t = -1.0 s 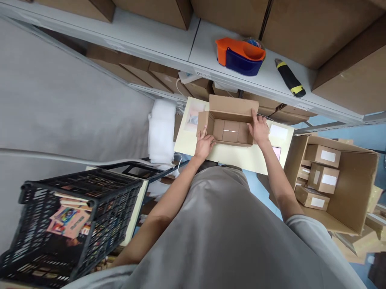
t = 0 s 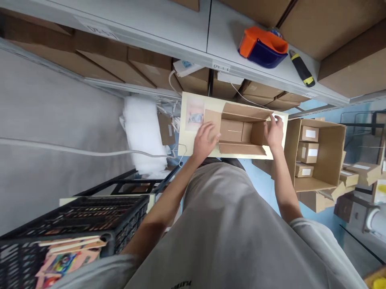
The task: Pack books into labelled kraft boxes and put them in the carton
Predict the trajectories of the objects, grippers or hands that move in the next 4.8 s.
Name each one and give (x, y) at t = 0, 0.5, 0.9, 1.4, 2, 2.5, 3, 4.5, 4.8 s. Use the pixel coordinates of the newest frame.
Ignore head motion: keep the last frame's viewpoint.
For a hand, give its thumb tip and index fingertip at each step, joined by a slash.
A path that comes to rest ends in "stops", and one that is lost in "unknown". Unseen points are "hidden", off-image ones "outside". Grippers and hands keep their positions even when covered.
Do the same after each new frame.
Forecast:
foam-wrapped pink book: (195, 116) (195, 116) (197, 115) (232, 114) (253, 125) (244, 133) (245, 134) (235, 127) hidden
left hand: (217, 134)/(216, 125) (194, 120)/(187, 115) (197, 120)/(192, 115) (231, 123)/(228, 116) (254, 127)/(240, 104) (239, 128)/(241, 128) (237, 131)/(241, 123) (230, 120)/(218, 104) (218, 129)/(219, 130)
right hand: (266, 123)/(268, 114) (257, 156)/(258, 152) (254, 149)/(255, 146) (260, 131)/(245, 122) (267, 129)/(259, 124) (253, 130)/(247, 129) (255, 133)/(250, 127) (248, 136)/(260, 125) (248, 137)/(254, 125)

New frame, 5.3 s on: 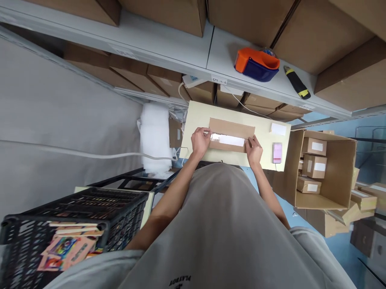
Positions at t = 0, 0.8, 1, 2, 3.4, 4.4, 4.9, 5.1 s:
labelled kraft box: (230, 136) (233, 136) (233, 137) (223, 135) stops
orange and blue tape dispenser: (258, 64) (258, 64) (258, 64) (230, 116) (224, 146) (243, 137) (238, 136) (236, 136)
left hand: (210, 132)/(211, 131) (214, 132)/(214, 132) (217, 127)/(219, 121) (222, 135)/(221, 132) (210, 140)/(211, 141) (206, 129)/(204, 131) (208, 129)/(206, 131) (213, 130)/(212, 133)
right hand: (247, 141)/(246, 138) (251, 141)/(250, 140) (255, 119)/(255, 115) (222, 130)/(223, 119) (223, 155)/(227, 147) (242, 144)/(248, 144) (233, 142)/(240, 142) (229, 143)/(239, 142)

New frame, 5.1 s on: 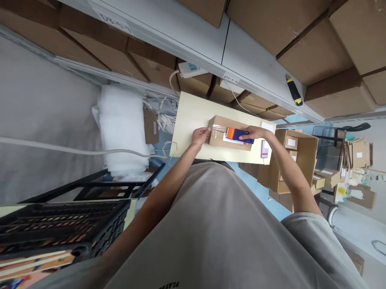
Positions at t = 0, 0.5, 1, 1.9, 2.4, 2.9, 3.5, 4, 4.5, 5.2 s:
labelled kraft box: (231, 133) (233, 134) (245, 137) (262, 135) (263, 135) (264, 136) (258, 133) (260, 134) (252, 136) (250, 136)
orange and blue tape dispenser: (239, 135) (240, 137) (242, 136) (282, 146) (287, 144) (275, 143) (271, 141) (287, 144) (265, 135) (278, 137)
left hand: (212, 128)/(210, 130) (215, 128)/(212, 126) (225, 123)/(227, 118) (227, 122)/(222, 117) (228, 122)/(222, 117) (229, 123)/(223, 117) (220, 119)/(212, 114) (228, 121)/(218, 117) (225, 123)/(220, 115) (233, 129)/(224, 117)
right hand: (236, 141)/(241, 141) (237, 144)/(241, 142) (239, 143)/(242, 142) (283, 148)/(284, 153) (288, 147)/(290, 151) (273, 146)/(277, 148) (271, 144)/(273, 146) (292, 148)/(289, 150) (269, 140)/(266, 142) (282, 141)/(279, 144)

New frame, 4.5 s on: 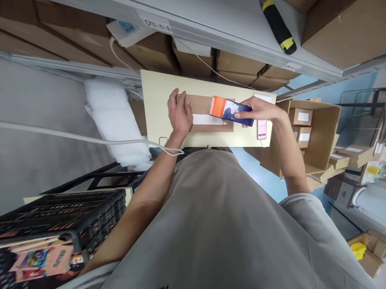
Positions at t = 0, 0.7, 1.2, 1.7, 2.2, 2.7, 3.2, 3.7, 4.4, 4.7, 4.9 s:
labelled kraft box: (208, 115) (209, 114) (209, 115) (208, 115) (204, 114) (197, 110) (193, 111) (183, 109) (160, 103) (164, 103) (165, 104)
orange and blue tape dispenser: (231, 111) (255, 112) (279, 123) (261, 119) (261, 120) (263, 122) (262, 125) (240, 123) (204, 117) (204, 117) (207, 121)
left hand: (190, 101)/(186, 92) (203, 108)/(192, 93) (204, 109)/(192, 95) (202, 109)/(191, 95) (241, 124)/(232, 103) (231, 117)/(228, 108) (161, 100)/(164, 108) unknown
right hand: (232, 119)/(239, 121) (256, 119)/(261, 123) (277, 126)/(283, 132) (259, 122)/(265, 120) (259, 124)/(264, 122) (263, 126)/(267, 127) (261, 129)/(266, 130) (238, 129)/(248, 130) (197, 125)/(216, 125) (195, 125)/(215, 127) (201, 128)/(217, 130)

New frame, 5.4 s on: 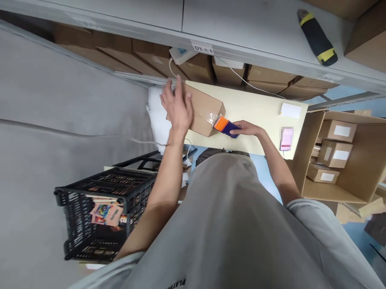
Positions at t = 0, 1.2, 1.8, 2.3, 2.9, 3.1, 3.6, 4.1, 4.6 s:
labelled kraft box: (198, 110) (198, 108) (203, 115) (216, 124) (220, 127) (221, 126) (220, 126) (215, 127) (210, 123)
orange and blue tape dispenser: (227, 127) (239, 130) (247, 133) (217, 129) (217, 130) (232, 133) (262, 137) (255, 135) (245, 133)
left hand: (195, 91)/(183, 81) (223, 112)/(215, 91) (218, 108)/(212, 90) (196, 106)/(198, 100) (200, 106)/(198, 103) (199, 107)/(198, 104) (201, 105)/(198, 104) (190, 106)/(194, 113) (182, 102)/(185, 107)
right hand: (229, 134)/(230, 134) (238, 135)/(242, 137) (244, 139)/(252, 139) (213, 135)/(225, 135) (211, 136)/(227, 138) (225, 141)/(241, 144) (256, 143)/(268, 145) (251, 141)/(258, 141) (237, 140)/(251, 141)

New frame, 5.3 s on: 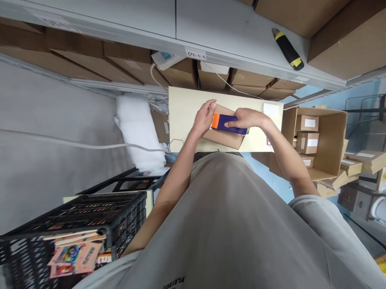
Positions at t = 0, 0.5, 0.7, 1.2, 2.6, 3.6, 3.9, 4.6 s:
labelled kraft box: (223, 128) (228, 126) (231, 126) (224, 124) (218, 130) (222, 129) (224, 129) (225, 132)
orange and blue tape dispenser: (229, 124) (268, 137) (284, 143) (251, 133) (222, 130) (261, 133) (257, 114) (238, 21)
left hand: (216, 103)/(217, 101) (215, 104)/(215, 104) (218, 106)/(216, 104) (207, 103)/(204, 99) (200, 118)/(195, 114) (204, 118)/(198, 116) (204, 117)/(197, 114) (251, 70)/(255, 45)
right hand: (220, 128)/(234, 130) (265, 143)/(277, 149) (281, 147)/(290, 153) (250, 137)/(254, 139) (218, 136)/(227, 134) (257, 139)/(263, 138) unknown

